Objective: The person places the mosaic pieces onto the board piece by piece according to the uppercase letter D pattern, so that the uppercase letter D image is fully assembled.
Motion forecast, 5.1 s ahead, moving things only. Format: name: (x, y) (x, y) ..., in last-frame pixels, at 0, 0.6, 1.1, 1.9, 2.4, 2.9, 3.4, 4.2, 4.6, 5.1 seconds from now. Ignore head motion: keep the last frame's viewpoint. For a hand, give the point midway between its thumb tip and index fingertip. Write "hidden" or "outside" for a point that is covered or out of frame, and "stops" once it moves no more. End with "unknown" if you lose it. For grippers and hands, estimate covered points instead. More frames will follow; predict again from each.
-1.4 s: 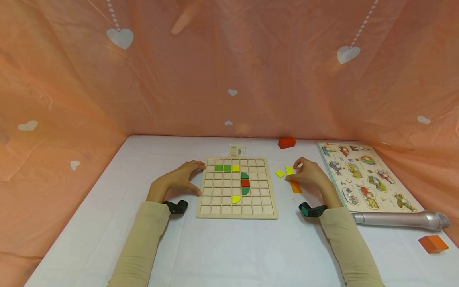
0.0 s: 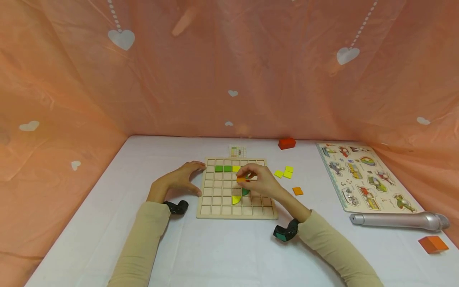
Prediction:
orange square tile: (241, 180) (227, 200) stops
orange square tile: (298, 191) (298, 191) (298, 191) (298, 191) (298, 191) (296, 190) (295, 188) (229, 188) (218, 199) (216, 201)
right hand: (236, 181) (221, 201) (221, 204) (250, 175) (287, 174) (292, 184) (288, 186) (223, 189) (211, 199) (211, 203)

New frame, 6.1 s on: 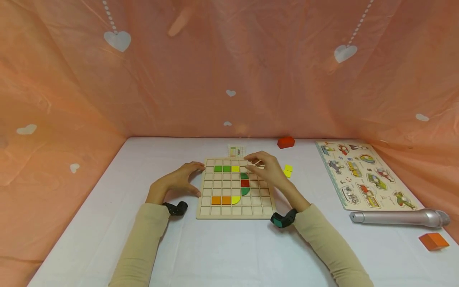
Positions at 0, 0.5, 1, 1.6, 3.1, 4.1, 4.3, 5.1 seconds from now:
yellow square tile: (278, 173) (278, 173) (277, 172) (278, 171) (218, 188) (217, 191) stops
right hand: (243, 164) (270, 161) (272, 172) (275, 173) (215, 189) (214, 190) (218, 181) (266, 152)

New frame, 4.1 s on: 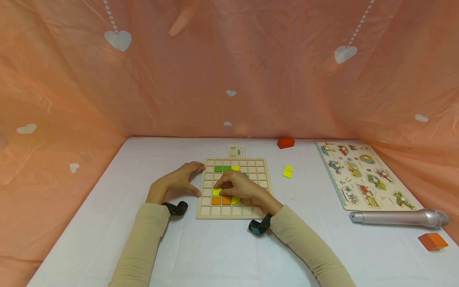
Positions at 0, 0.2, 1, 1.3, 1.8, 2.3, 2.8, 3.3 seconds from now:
yellow square tile: (288, 168) (288, 168) (288, 168) (288, 168) (285, 167) (282, 166) (280, 162) (251, 157)
right hand: (214, 190) (218, 181) (267, 152) (277, 153) (283, 163) (280, 165) (277, 163) (248, 157)

